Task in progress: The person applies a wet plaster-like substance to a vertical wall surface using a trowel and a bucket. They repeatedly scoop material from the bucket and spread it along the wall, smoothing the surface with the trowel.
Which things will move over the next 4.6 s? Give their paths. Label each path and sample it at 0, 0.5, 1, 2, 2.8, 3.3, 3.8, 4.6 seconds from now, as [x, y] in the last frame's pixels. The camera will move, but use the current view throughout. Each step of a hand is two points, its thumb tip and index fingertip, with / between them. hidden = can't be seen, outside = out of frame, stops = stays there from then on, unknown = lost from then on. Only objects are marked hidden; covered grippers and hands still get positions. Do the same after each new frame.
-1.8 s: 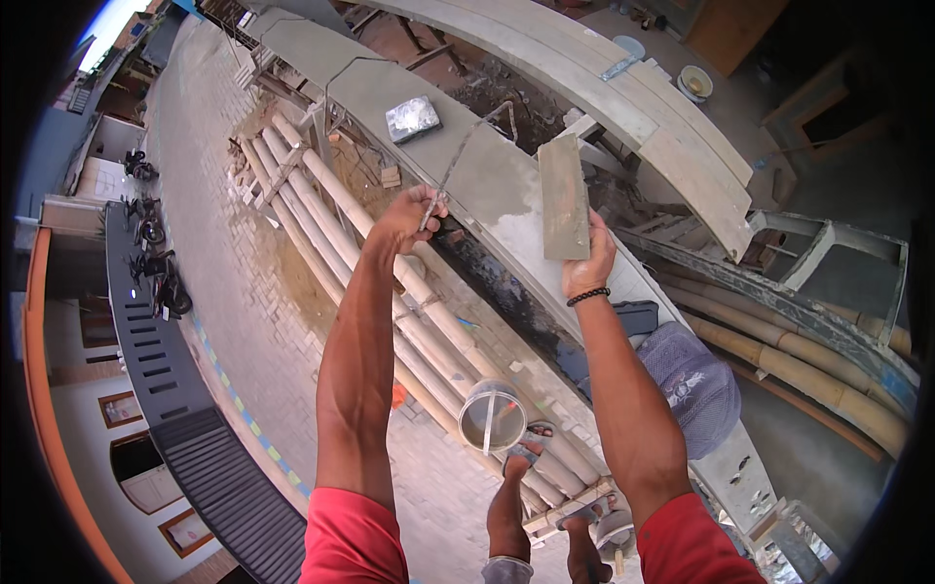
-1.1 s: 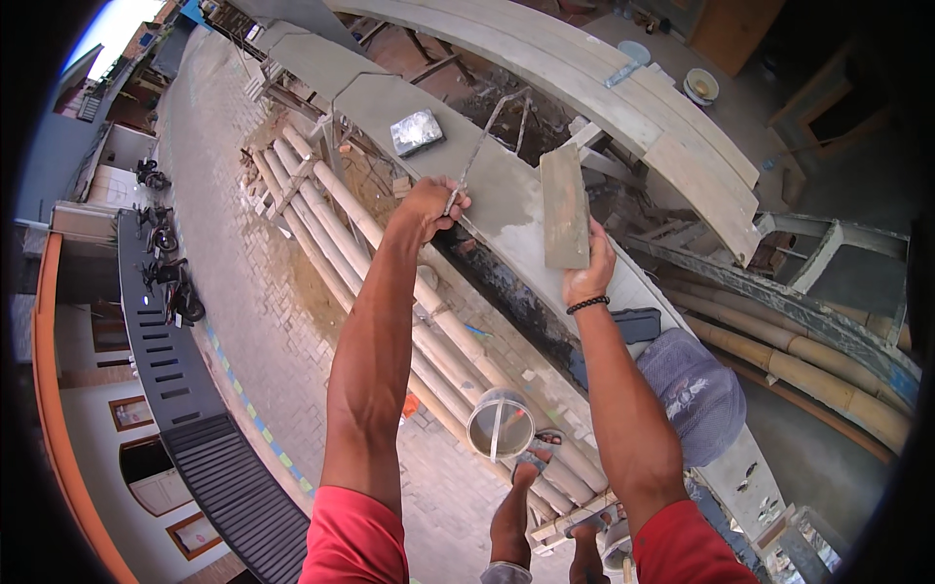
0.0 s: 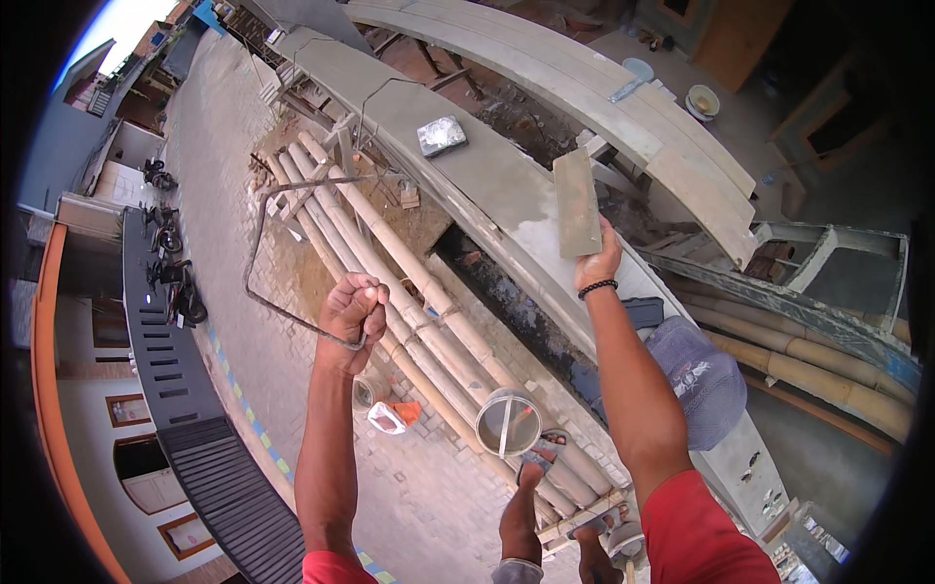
bent steel rebar clamp: [254, 245] [307, 481] [581, 483] [703, 581] [691, 577] stops
short cement-coated board: [577, 203] [597, 246] [705, 490] outside [772, 532] stops
left hand: [373, 287]/[371, 283] [403, 509]/[400, 506] [583, 541]/[584, 538] [701, 574]/[701, 575] [688, 583]/[686, 579] [681, 583]/[680, 582] stops
right hand: [603, 225]/[592, 207] [634, 269]/[614, 256] [721, 513]/[713, 495] outside [764, 547]/[767, 540] [767, 538]/[770, 531] stops

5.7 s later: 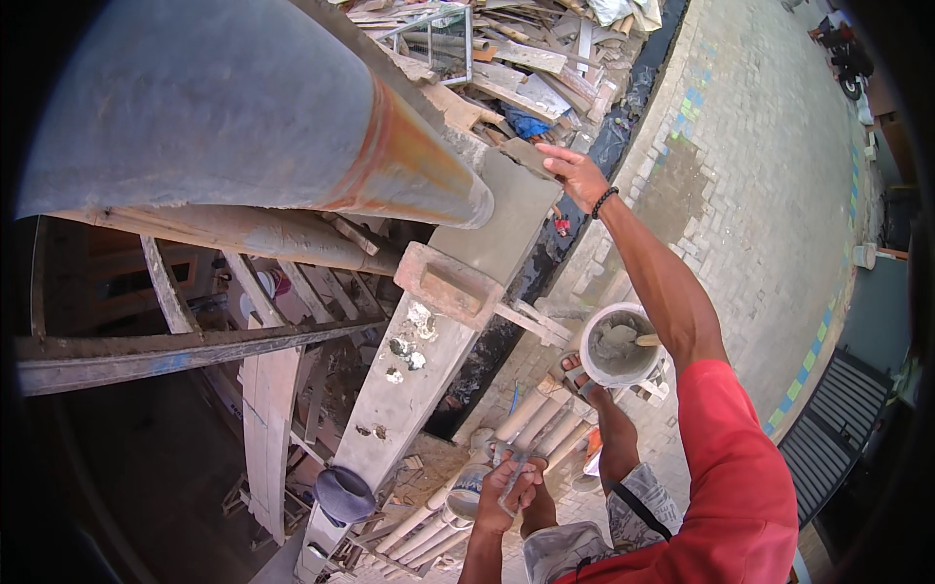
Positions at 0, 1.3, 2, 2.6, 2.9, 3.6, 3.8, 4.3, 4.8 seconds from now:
bent steel rebar clamp: [513, 476] [511, 435] [592, 375] [588, 382] [565, 316] [554, 188] [547, 176] [550, 169] [510, 160]
left hand: [529, 475]/[531, 471] [511, 428]/[511, 421] [516, 371]/[513, 365] [514, 386]/[512, 381] [506, 356]/[502, 349] [519, 223]/[515, 214] [521, 223]/[516, 217] [521, 216]/[513, 210] [512, 225]/[515, 219]

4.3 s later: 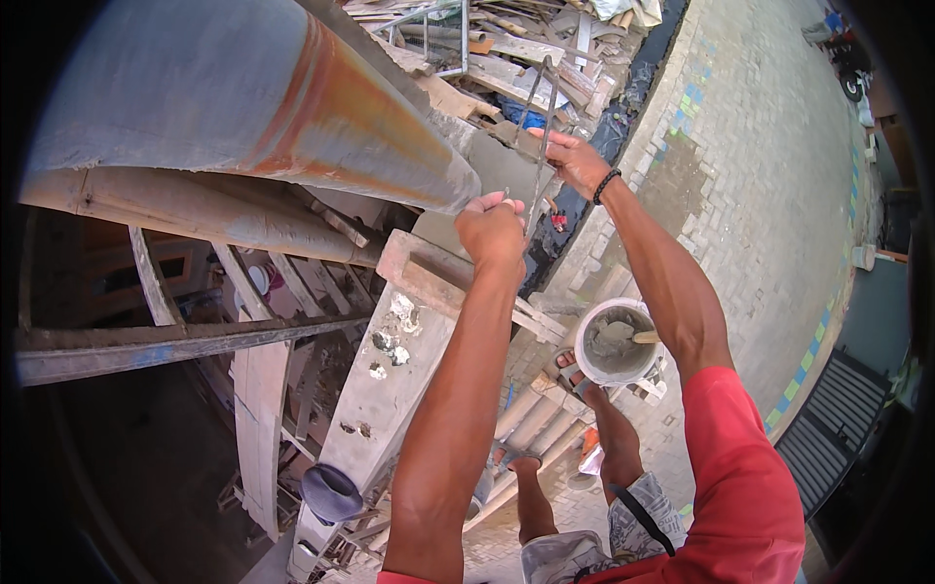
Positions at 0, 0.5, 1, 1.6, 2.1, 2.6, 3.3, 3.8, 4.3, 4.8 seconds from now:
bent steel rebar clamp: [542, 153] [498, 143] [540, 182] [540, 178] [579, 229] [578, 204] [535, 181] [524, 183] [497, 165] [475, 143]
left hand: [510, 202]/[502, 196] [501, 212]/[504, 205] [496, 221]/[506, 217] [495, 229]/[505, 226] [512, 244]/[499, 238] [515, 239]/[500, 251] [489, 239]/[479, 244] [483, 246]/[471, 245] [468, 248]/[453, 256] [456, 234]/[415, 197]

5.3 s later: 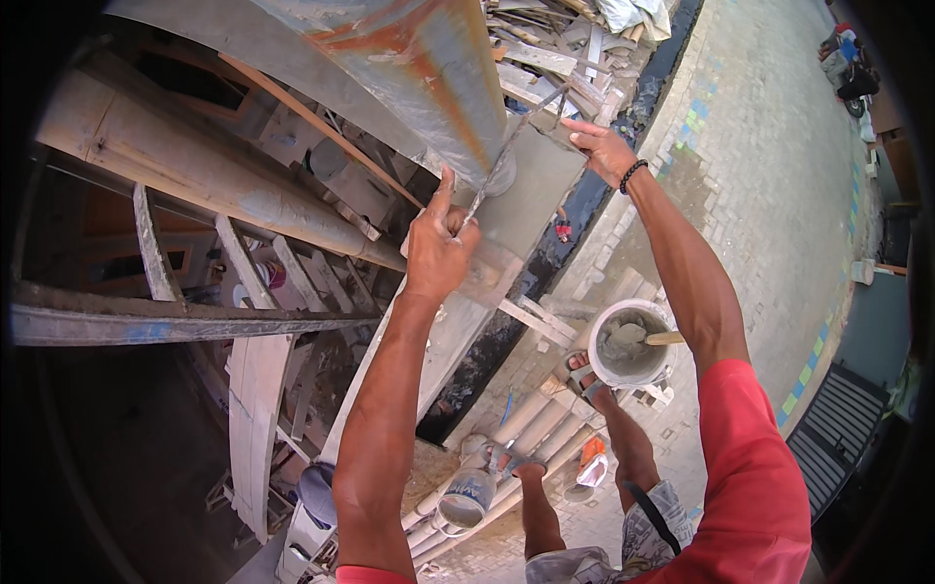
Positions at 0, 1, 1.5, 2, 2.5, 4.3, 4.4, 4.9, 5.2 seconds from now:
bent steel rebar clamp: [507, 143] [501, 160] [503, 153] [504, 158] [508, 153] [477, 188] stops
left hand: [470, 223]/[441, 177] [447, 217]/[446, 170] [453, 221]/[441, 164] [462, 221]/[439, 175] [462, 217]/[443, 182] [498, 532]/[482, 514] [494, 538]/[477, 521] [475, 561]/[473, 553] [455, 548]/[456, 542]
right hand: [571, 137]/[560, 125] [572, 138]/[561, 125] [571, 137]/[560, 123] [567, 139]/[556, 124] [566, 141]/[556, 125] [696, 382]/[693, 374] [694, 398]/[691, 392] [693, 435]/[688, 424] [688, 452]/[684, 440]

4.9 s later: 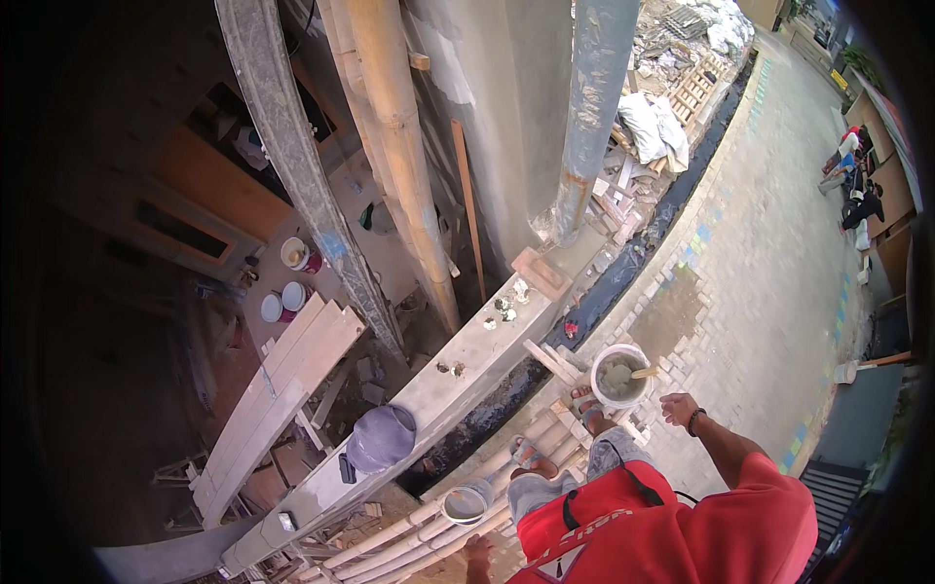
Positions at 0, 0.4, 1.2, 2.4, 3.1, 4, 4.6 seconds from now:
left hand: [482, 532]/[480, 528] [468, 517]/[468, 514] [478, 506]/[477, 504] [490, 481]/[486, 475] [410, 387]/[401, 370] [387, 385]/[378, 370] [381, 382]/[373, 373]
right hand: [664, 406]/[661, 402] [663, 425]/[659, 419] [675, 411]/[672, 404] [692, 397]/[687, 391] [712, 453]/[708, 449] [669, 459]/[663, 458] [665, 417]/[664, 412]

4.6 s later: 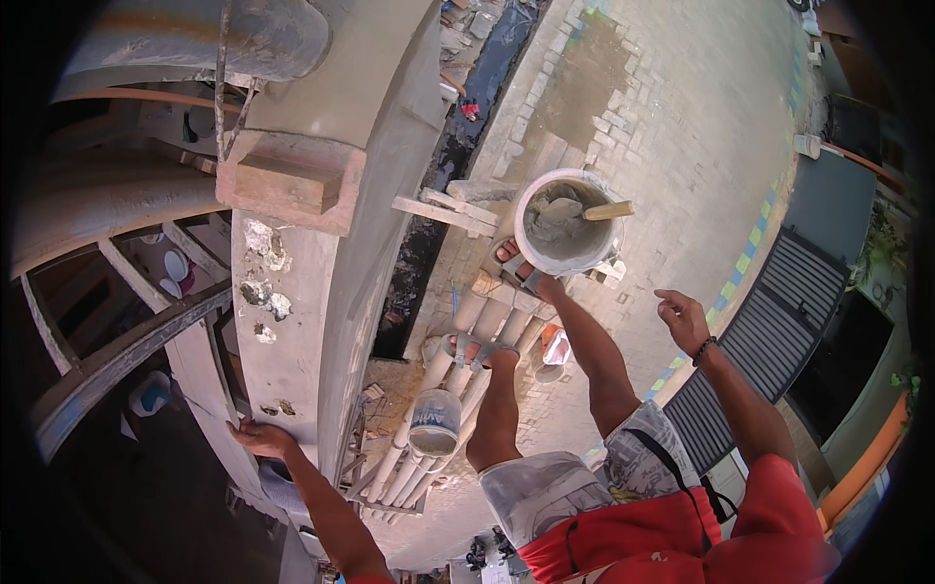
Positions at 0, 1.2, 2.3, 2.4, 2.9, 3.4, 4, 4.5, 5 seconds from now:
wooden-handled metal trowel: [574, 215] [585, 225] [560, 222] [559, 224] [582, 196] outside outside outside outside
left hand: [242, 428]/[227, 421] [239, 429]/[231, 418] [237, 429]/[230, 417] [237, 428]/[230, 417] [249, 425]/[241, 416] [257, 416]/[245, 406] stops
right hand: [662, 310]/[658, 294] [622, 251]/[619, 237] [596, 242]/[588, 226] [597, 245]/[589, 228] [653, 235]/[641, 196] [645, 15]/outside [620, 3]/outside [629, 7]/outside [666, 20]/outside

